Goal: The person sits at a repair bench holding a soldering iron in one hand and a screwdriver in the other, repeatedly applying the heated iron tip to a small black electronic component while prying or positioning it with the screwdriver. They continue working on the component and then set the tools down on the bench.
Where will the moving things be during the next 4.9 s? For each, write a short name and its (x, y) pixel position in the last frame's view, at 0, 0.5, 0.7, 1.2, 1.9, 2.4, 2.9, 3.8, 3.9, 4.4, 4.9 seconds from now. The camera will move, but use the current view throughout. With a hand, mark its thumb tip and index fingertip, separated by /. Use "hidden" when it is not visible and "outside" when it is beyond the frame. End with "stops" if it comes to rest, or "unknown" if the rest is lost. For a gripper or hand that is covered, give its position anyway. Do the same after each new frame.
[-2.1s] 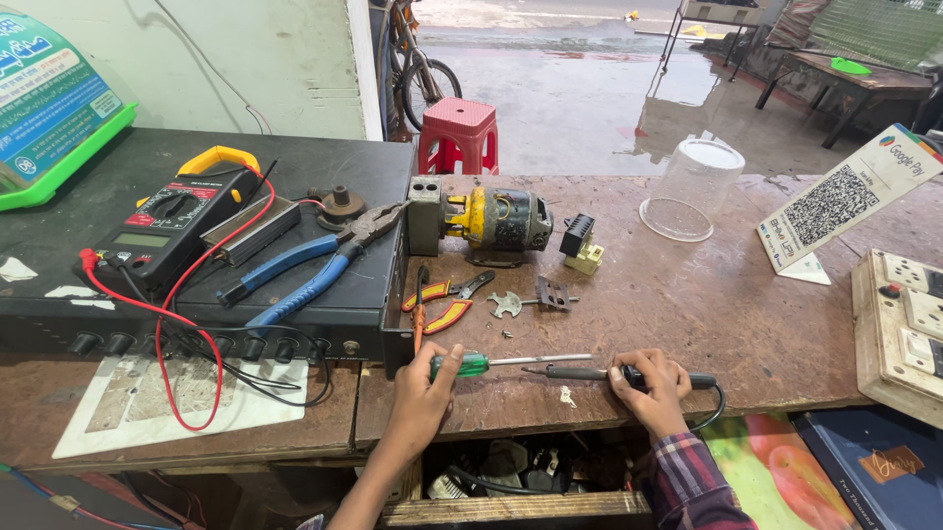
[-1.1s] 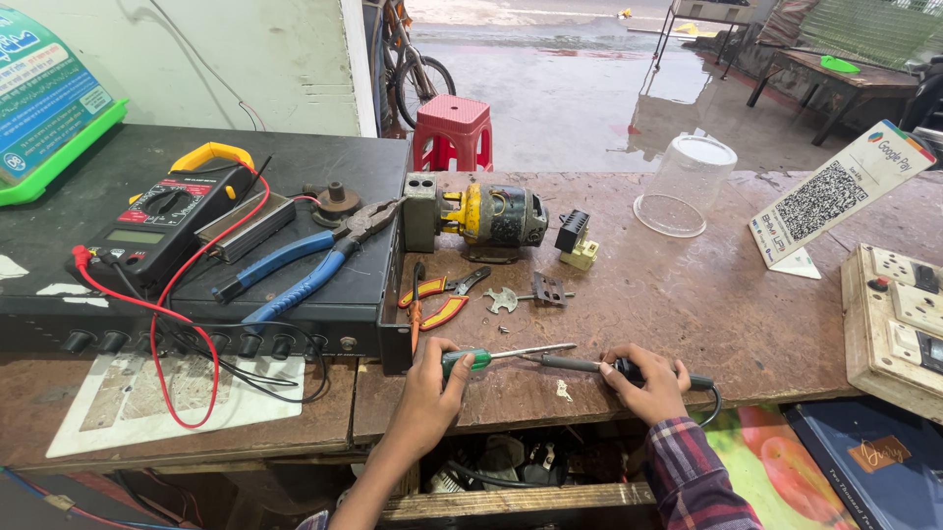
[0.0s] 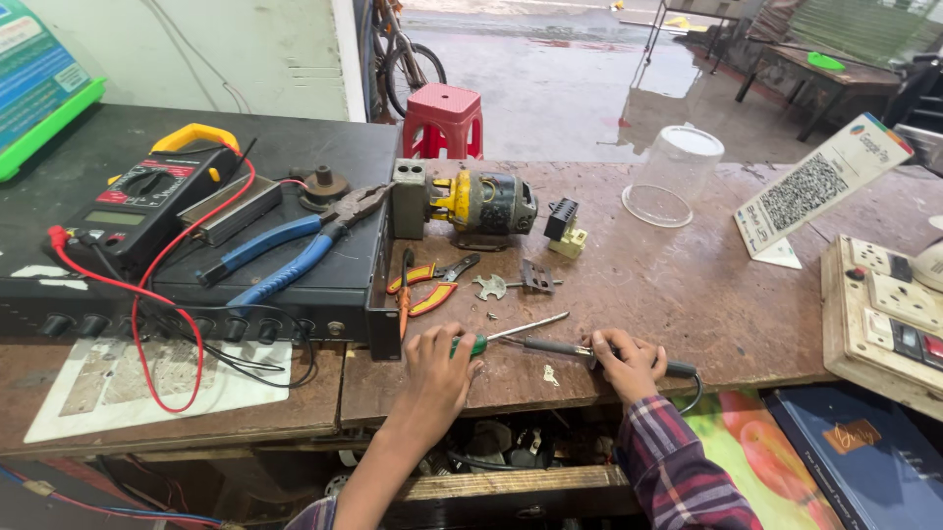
soldering iron metal barrel and tip: (556, 347) (530, 350) (517, 350) (516, 350) (576, 355) (546, 348) (547, 351) (528, 348) (529, 352) (535, 361) (535, 359)
black soldering iron handle: (645, 364) (646, 363) (647, 362) (646, 363) (641, 363) (637, 361) (637, 361) (651, 362) (657, 367) (663, 374) (650, 362)
left hand: (476, 369)/(474, 338) (578, 365)/(585, 346) (582, 355)/(588, 348) (589, 350)/(589, 344) (556, 346)/(561, 338) (470, 320)/(464, 320) (518, 363)/(514, 340) (471, 358)/(483, 343) (470, 358)/(485, 343) (485, 360)/(492, 338) (482, 367)/(492, 340)
right hand: (597, 337)/(591, 344) (597, 340)/(588, 342) (595, 342)/(587, 342) (597, 339)/(588, 345) (590, 343)/(579, 340) (570, 372)/(578, 334) (567, 374)/(582, 324) (595, 355)/(599, 323) (599, 351)/(590, 325) (597, 367)/(587, 354) (592, 356)/(607, 316)

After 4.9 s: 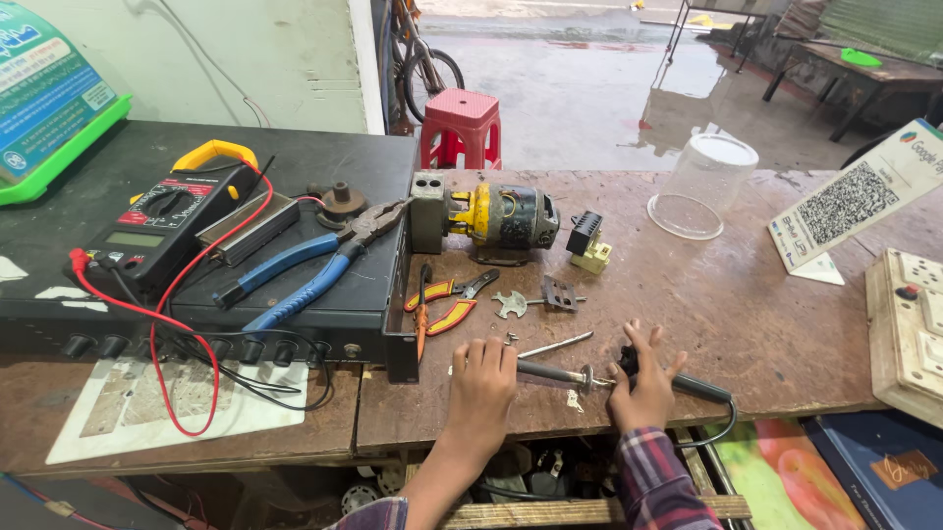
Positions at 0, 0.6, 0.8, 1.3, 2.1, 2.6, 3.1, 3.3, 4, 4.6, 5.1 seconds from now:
soldering iron metal barrel and tip: (556, 374) (554, 374) (553, 372) (557, 367) (568, 371) (569, 368) (574, 373) (573, 376) (573, 375) (587, 370) (588, 371)
black soldering iron handle: (676, 378) (669, 375) (661, 365) stops
orange-handled metal file: (421, 309) (421, 309) (421, 309) (421, 309) (421, 300) (443, 304) (452, 304) (466, 304) (465, 298) (476, 300) (532, 384)
left hand: (500, 382)/(511, 354) (497, 382)/(512, 362) (501, 377)/(513, 361) (505, 374)/(516, 352) (469, 323)/(432, 316) (477, 327)/(444, 322) (460, 336)/(438, 321) (458, 331)/(440, 323) (456, 336)/(448, 319) (465, 337)/(463, 309) (503, 441)/(512, 396)
right hand: (613, 369)/(630, 328) (632, 383)/(625, 349) (657, 373)/(644, 354) (578, 390)/(590, 360) (584, 397)/(595, 361) (595, 385)/(603, 356) (604, 391)/(610, 364) (600, 399)/(608, 368) (598, 395)/(619, 362) (610, 388)/(620, 374) (611, 388)/(623, 379)

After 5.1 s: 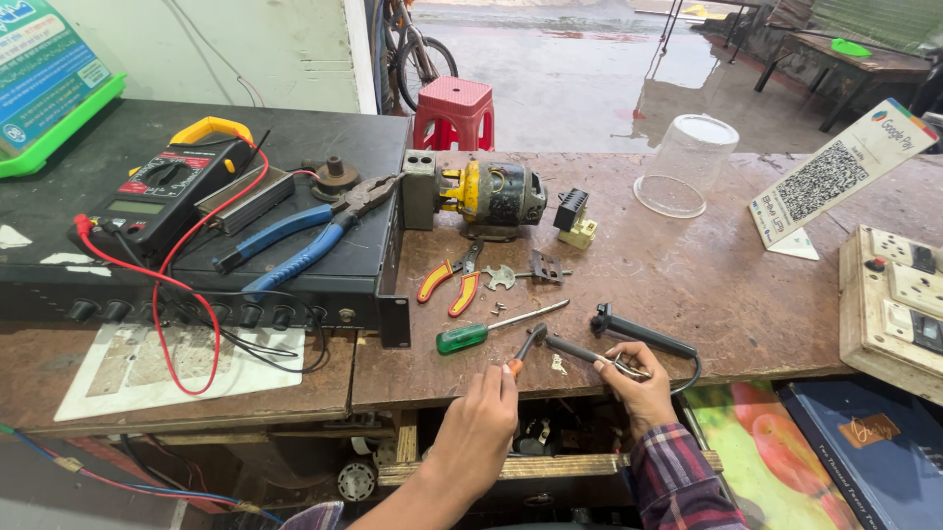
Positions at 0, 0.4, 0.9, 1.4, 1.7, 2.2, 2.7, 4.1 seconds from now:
soldering iron metal barrel and tip: (578, 350) (580, 349) (580, 345) (579, 332) stops
orange-handled metal file: (522, 356) (540, 362) (520, 350) (523, 330) (524, 335) (528, 329) (527, 328) (553, 349)
left hand: (494, 415)/(502, 371) (533, 414)/(538, 406) (516, 368)/(532, 366) (514, 339)/(519, 325) (510, 345)/(500, 363) (528, 337)/(511, 334) (529, 343)/(522, 337) (548, 374)/(542, 353)
right hand: (599, 366)/(611, 357) (598, 364)/(610, 354) (602, 358)/(610, 348) (594, 358)/(601, 336) stops

